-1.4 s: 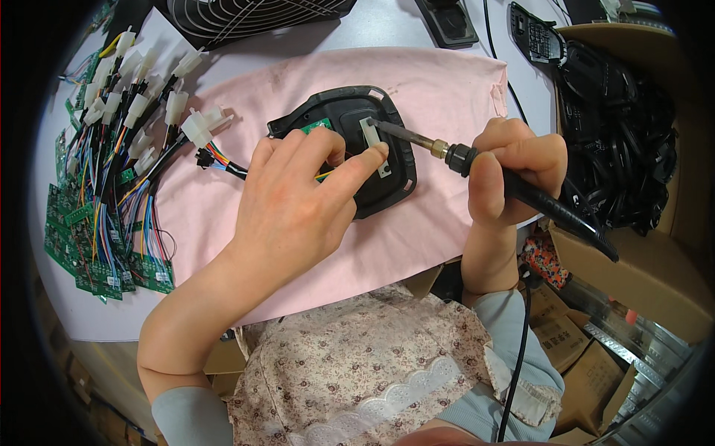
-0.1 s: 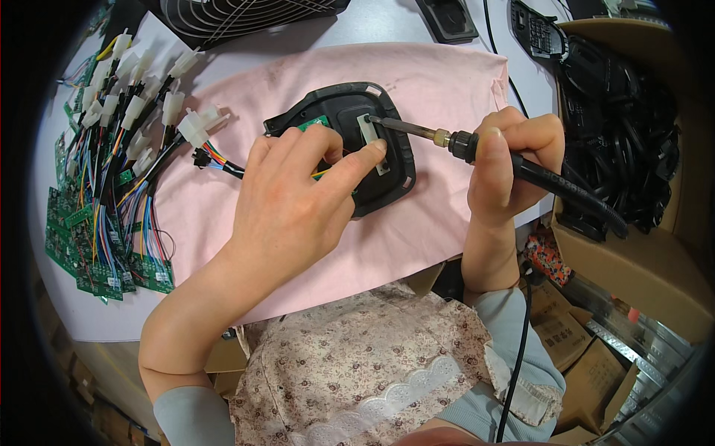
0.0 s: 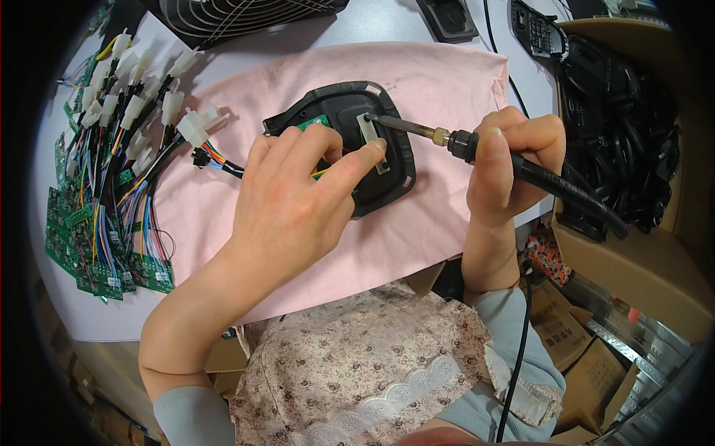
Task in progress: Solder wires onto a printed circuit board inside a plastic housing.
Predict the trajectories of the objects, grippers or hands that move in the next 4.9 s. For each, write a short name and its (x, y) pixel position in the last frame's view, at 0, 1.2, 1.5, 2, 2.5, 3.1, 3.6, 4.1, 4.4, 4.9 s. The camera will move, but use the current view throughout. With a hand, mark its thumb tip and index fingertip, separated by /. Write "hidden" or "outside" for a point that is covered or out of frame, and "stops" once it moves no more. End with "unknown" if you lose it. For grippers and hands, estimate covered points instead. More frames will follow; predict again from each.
black-handled soldering iron: (492, 156) (480, 170) (491, 158) (526, 136) (555, 138) (559, 137) (519, 51) (573, 107) (559, 60) (554, 98)
black housing with fitted circuit board: (344, 147) (343, 146) (344, 145) (344, 145) (341, 153) (158, 195) (178, 339) hidden hidden hidden
black plastic housing: hidden hidden hidden hidden hidden hidden hidden hidden (586, 59) (546, 57)
left hand: (327, 189)/(376, 148) (326, 189)/(374, 147) (326, 190)/(373, 148) (324, 189)/(374, 149) (318, 93)/(362, 66) (94, 215)/(88, 182) (177, 353)/(175, 350) (180, 280)/(177, 273) (139, 298)/(132, 291) (78, 292)/(66, 279)
right hand: (478, 132)/(503, 141) (453, 149)/(495, 150) (465, 135)/(501, 144) (531, 119)/(541, 125) (561, 140)/(552, 107) (566, 119)/(542, 87) (558, 68)/(532, 49) (565, 80)/(571, 82) (553, 65)/(556, 56) (541, 90)/(554, 87)

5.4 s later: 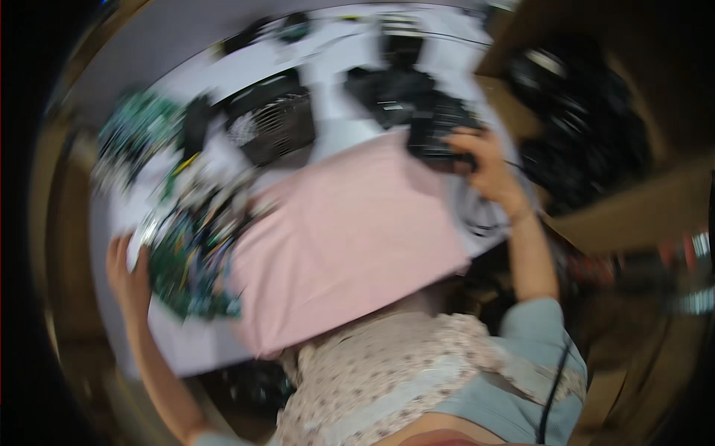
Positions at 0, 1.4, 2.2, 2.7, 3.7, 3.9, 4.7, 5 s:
black-handled soldering iron: (492, 162) (480, 127) (452, 191) (425, 179) (405, 190) (404, 193) (401, 200) (397, 203)
black plastic housing: (442, 132) (413, 177) (394, 201) (365, 209) (357, 243) (356, 246) stops
green circuit board with wire harness: hidden (260, 294) (257, 283) (214, 288) (338, 256) (340, 260) (344, 265) (342, 268)
black plastic housing: hidden (417, 122) (440, 137) stops
left hand: (141, 251)/(131, 237) (256, 288)/(252, 267) (264, 316)/(250, 254) (231, 327)/(198, 275) (341, 291)/(338, 253) (343, 294)/(342, 252) (346, 299)/(343, 257) (345, 301)/(344, 259)
right hand: (468, 167)/(455, 142) (443, 142)/(462, 135) (427, 200)/(442, 181) (394, 186)/(413, 172) (371, 220)/(386, 204) (373, 223)/(382, 207) (371, 230)/(377, 212) (370, 234)/(374, 215)

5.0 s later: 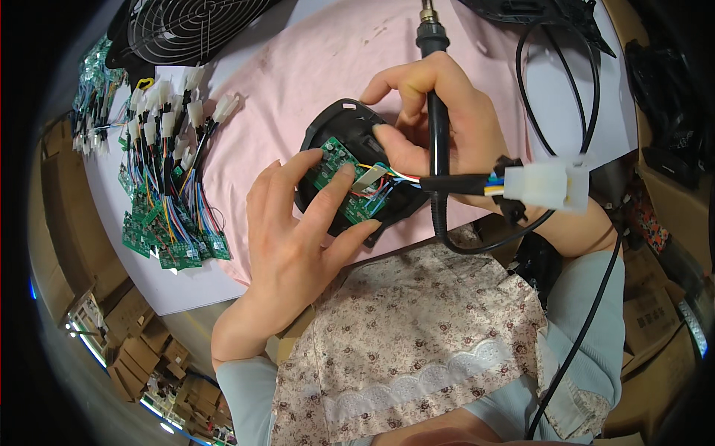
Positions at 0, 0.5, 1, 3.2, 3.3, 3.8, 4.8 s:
black-handled soldering iron: (436, 84) (426, 94) (435, 87) (488, 91) (462, 94) (418, 152) (424, 170)
black plastic housing: (357, 167) (350, 173) (358, 165) (362, 136) stops
green circuit board with wire harness: (347, 182) (339, 191) (344, 180) (343, 154) (350, 149) stops
left hand: (354, 225)/(347, 172) (352, 243)/(337, 183) (352, 230)/(344, 172) (351, 188)/(329, 159) (351, 188)/(328, 157) (340, 205)/(355, 174) (340, 218)/(359, 182)
right hand: (386, 135)/(392, 105) (381, 141)/(395, 124) (375, 136)/(408, 116) (413, 125)/(434, 128) (395, 134)/(408, 127) (411, 194)/(412, 189) (414, 200)/(424, 203)

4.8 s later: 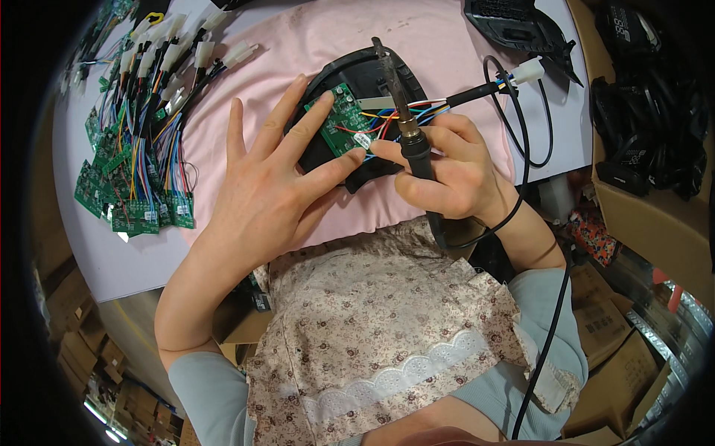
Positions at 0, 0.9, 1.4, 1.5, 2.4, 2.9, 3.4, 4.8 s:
black-handled soldering iron: (417, 154) (516, 143) (500, 184) (490, 185) (477, 176) (478, 175) (477, 171) (447, 97)
black plastic housing: (360, 116) (367, 117) (371, 116) (372, 116) (372, 118) (373, 118) hidden (374, 118)
right hand: (403, 182)/(414, 185) (615, 194)/(536, 101) (487, 186)/(518, 165) (472, 183)/(502, 164) (465, 161)/(488, 166) (470, 157)/(490, 165) (470, 153)/(490, 163) (409, 93)/(439, 91)

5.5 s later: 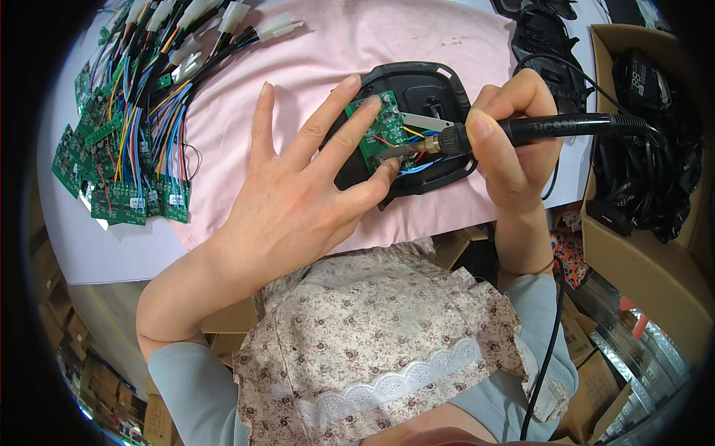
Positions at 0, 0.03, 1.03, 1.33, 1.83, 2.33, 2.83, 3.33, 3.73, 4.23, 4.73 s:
black-handled soldering iron: (494, 133) (494, 133) (492, 133) (529, 117) (514, 105) (509, 103) (509, 103) (509, 104) (557, 106) (514, 113) (556, 191)
right hand: (461, 120)/(487, 123) (462, 119)/(487, 123) (458, 119)/(483, 122) (531, 101)/(544, 110) (500, 82)/(518, 98) (494, 79)/(511, 95) (492, 78)/(509, 93) (493, 79)/(510, 95) (584, 95)/(574, 82) (451, 134)/(473, 129) (476, 158)/(516, 180)

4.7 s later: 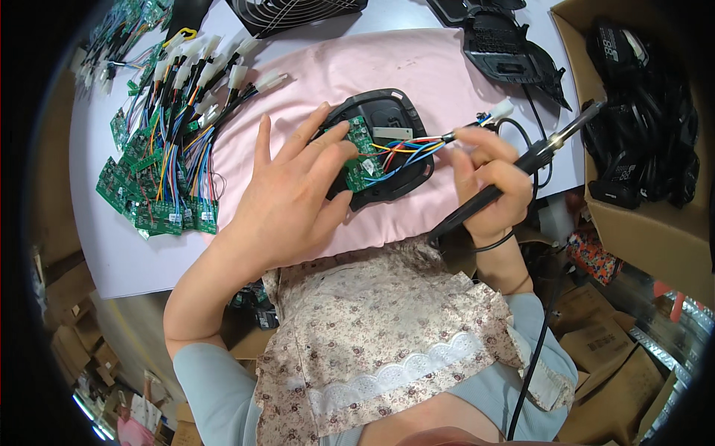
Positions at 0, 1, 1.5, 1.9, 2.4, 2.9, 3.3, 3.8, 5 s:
black-handled soldering iron: (523, 167) (548, 153) (491, 124) (509, 111) (502, 121) (484, 105) (430, 128) (405, 143) (450, 163)
black plastic housing: (373, 147) (386, 154) (384, 156) (370, 159) stops
green circuit board with wire harness: (360, 154) (367, 164) (371, 170) (354, 162) (358, 159) (360, 165) (358, 164) (358, 167) (356, 171)
left hand: (336, 194)/(348, 153) (370, 133)/(384, 116) (373, 153)/(377, 146) (351, 189)/(350, 177) (348, 162)/(345, 166) (347, 158)/(343, 164) (340, 154)/(338, 159) (332, 158)/(344, 160) (355, 187)/(354, 169)
right hand: (443, 155)/(479, 165) (517, 129)/(531, 147) (448, 128)/(465, 117) (447, 105)/(481, 104) (440, 108)/(466, 124) (422, 115)/(465, 110) (413, 169)/(403, 157) (399, 179)/(391, 178) (376, 218)/(411, 199)

